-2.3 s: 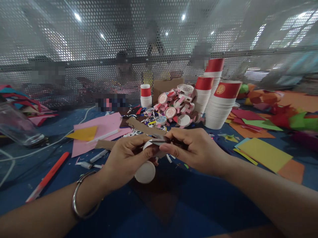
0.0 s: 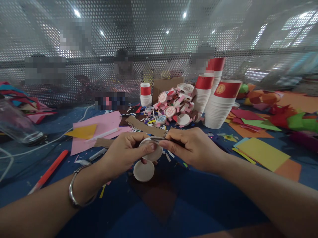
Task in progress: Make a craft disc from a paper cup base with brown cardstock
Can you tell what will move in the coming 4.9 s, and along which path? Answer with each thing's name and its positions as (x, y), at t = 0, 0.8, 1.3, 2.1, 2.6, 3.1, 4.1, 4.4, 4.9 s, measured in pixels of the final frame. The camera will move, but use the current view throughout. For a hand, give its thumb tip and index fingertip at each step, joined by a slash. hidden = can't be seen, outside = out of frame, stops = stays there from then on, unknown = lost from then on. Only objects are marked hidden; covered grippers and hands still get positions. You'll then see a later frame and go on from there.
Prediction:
white paper cup base: (151, 149) (152, 146) (152, 146) (149, 147) (148, 149) (148, 143) (157, 146) (156, 149) (155, 146)
small metal scissors: (161, 139) (161, 135) (161, 135) (160, 137) (158, 139) (161, 131) (166, 133) stops
left hand: (161, 144)/(157, 154) (161, 142)/(158, 149) (161, 141)/(157, 148) (160, 143)/(155, 149) (160, 145)/(155, 150) (157, 140)/(153, 144) (160, 144)/(157, 141) (162, 147)/(156, 141) (162, 144)/(155, 136)
right hand: (159, 144)/(172, 151) (158, 139)/(174, 149) (159, 138)/(173, 149) (158, 140)/(171, 149) (157, 142)/(170, 151) (160, 133)/(174, 145) (158, 138)/(166, 143) (157, 142)/(165, 145) (158, 141)/(164, 142)

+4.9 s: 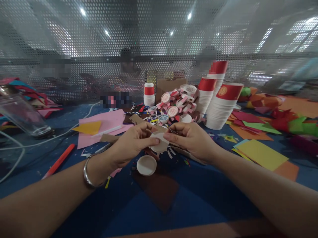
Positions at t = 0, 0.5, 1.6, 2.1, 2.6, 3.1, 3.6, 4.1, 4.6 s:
white paper cup base: (158, 141) (145, 133) (155, 140) (155, 139) (156, 140) (159, 139) (152, 135) (147, 138) (149, 139)
small metal scissors: (168, 129) (161, 147) (164, 151) (164, 152) (172, 129) (172, 125) (168, 129) (161, 140) (161, 140)
left hand: (165, 140)/(159, 133) (146, 136)/(146, 126) (152, 140)/(159, 131) (158, 151)/(163, 133) (156, 150)/(160, 131) (161, 152)/(164, 128) (160, 147)/(157, 128) (150, 146)/(151, 132) (146, 145)/(153, 133)
right hand: (162, 137)/(167, 139) (157, 154)/(162, 154) (169, 156)/(164, 153) (168, 157)/(162, 152) (163, 137)/(164, 133) (164, 132)/(165, 136) (165, 130)/(165, 135) (157, 146)/(159, 152) (157, 147)/(163, 156)

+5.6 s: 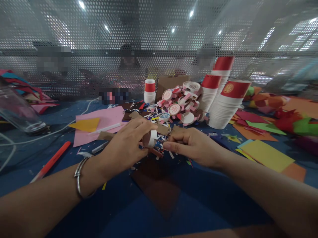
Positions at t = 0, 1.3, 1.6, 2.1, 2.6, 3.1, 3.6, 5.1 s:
white paper cup base: (152, 138) (150, 136) (150, 136) (151, 128) (154, 127) (152, 87) (149, 91) (154, 86)
small metal scissors: (165, 138) (161, 145) (161, 145) (166, 124) (167, 120) (165, 83) (159, 85) (166, 77)
left hand: (146, 143)/(157, 131) (155, 147)/(156, 130) (154, 146)/(154, 128) (162, 136)/(158, 121) (165, 125)/(158, 120) (158, 84)/(161, 80) (155, 91)/(153, 89) (158, 81)/(164, 82)
right hand: (161, 145)/(177, 155) (159, 148)/(168, 158) (159, 147)/(173, 157) (164, 128)/(170, 139) (157, 125)/(162, 131) (156, 84)/(159, 93) (150, 91)/(155, 95) (159, 76)/(160, 90)

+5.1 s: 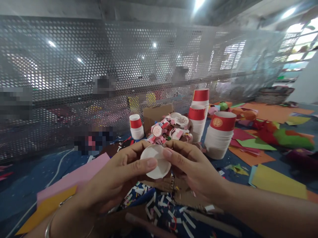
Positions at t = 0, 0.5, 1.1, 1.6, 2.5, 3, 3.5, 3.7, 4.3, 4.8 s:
white paper cup base: (156, 161) (150, 155) (150, 155) (149, 155) (134, 148) (143, 155) (144, 155) (144, 156) (144, 155) (144, 158)
small metal scissors: (166, 143) hidden hidden hidden (159, 153) (152, 167) (152, 168) (152, 168) (151, 169) (156, 162)
left hand: (160, 160)/(166, 150) (158, 152)/(163, 150) (160, 154)/(158, 146) (161, 159)/(157, 144) (147, 148)/(150, 141) (144, 162)/(150, 146) (138, 162)/(150, 148) (137, 163)/(149, 148) (136, 161)/(150, 147) (142, 162)/(153, 152)
right hand: (160, 150)/(161, 157) (163, 147)/(166, 160) (161, 150)/(164, 159) (158, 152)/(158, 158) (156, 161)/(162, 166) (152, 172)/(159, 181) (152, 171)/(167, 184) (152, 172)/(170, 184) (151, 172)/(169, 185) (153, 167)/(170, 178)

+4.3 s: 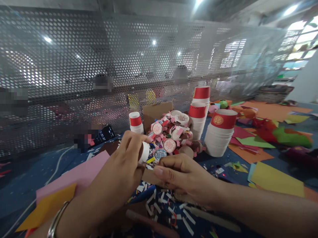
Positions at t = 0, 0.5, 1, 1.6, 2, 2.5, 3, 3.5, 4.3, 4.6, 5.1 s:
white paper cup base: (144, 153) (144, 156) (144, 157) (141, 151) (148, 167) (148, 168) (150, 166) (148, 157) (150, 160) (151, 162) (149, 163)
small metal scissors: (152, 167) (157, 159) (155, 161) (157, 156) (162, 160) (166, 159) (168, 144) (160, 152) (164, 159) (165, 162) (164, 164)
left hand: (136, 159)/(150, 145) (142, 160)/(153, 149) (136, 162)/(152, 151) (141, 152)/(146, 149) (156, 171)/(154, 178) (159, 176)/(155, 176) (164, 169)/(161, 166) (163, 156)/(159, 158) (164, 166)/(160, 167) (163, 171)/(159, 168) (164, 170)/(158, 171)
right hand: (152, 169)/(170, 182) (155, 164)/(171, 175) (153, 164)/(171, 176) (155, 159)/(174, 172) (153, 170)/(168, 171) (154, 172)/(166, 173) (161, 156)/(167, 162) (160, 157)/(171, 166) (159, 168)/(173, 173) (160, 173)/(176, 176) (160, 173)/(175, 177)

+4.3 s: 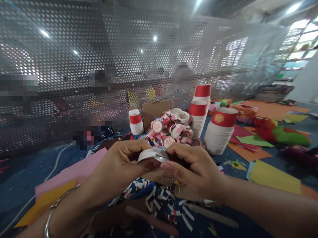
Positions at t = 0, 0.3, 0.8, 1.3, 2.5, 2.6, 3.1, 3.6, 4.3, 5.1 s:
small metal scissors: (164, 155) (165, 158) (164, 161) (166, 148) (163, 151) (163, 151) stops
left hand: (164, 163)/(160, 164) (164, 168)/(159, 165) (164, 166)/(159, 168) (162, 165)/(157, 162) (162, 154)/(154, 157) (163, 155)/(153, 158) (164, 156)/(157, 160) (160, 156)/(155, 160) (159, 158)/(155, 164) (156, 161)/(151, 166)
right hand: (160, 165)/(174, 170) (161, 169)/(176, 172) (161, 170)/(175, 174) (165, 151)/(177, 165) (162, 155)/(179, 167) (162, 156)/(179, 167) (162, 157)/(180, 169) (163, 160)/(180, 171) (165, 162)/(181, 170) (163, 159)/(182, 170)

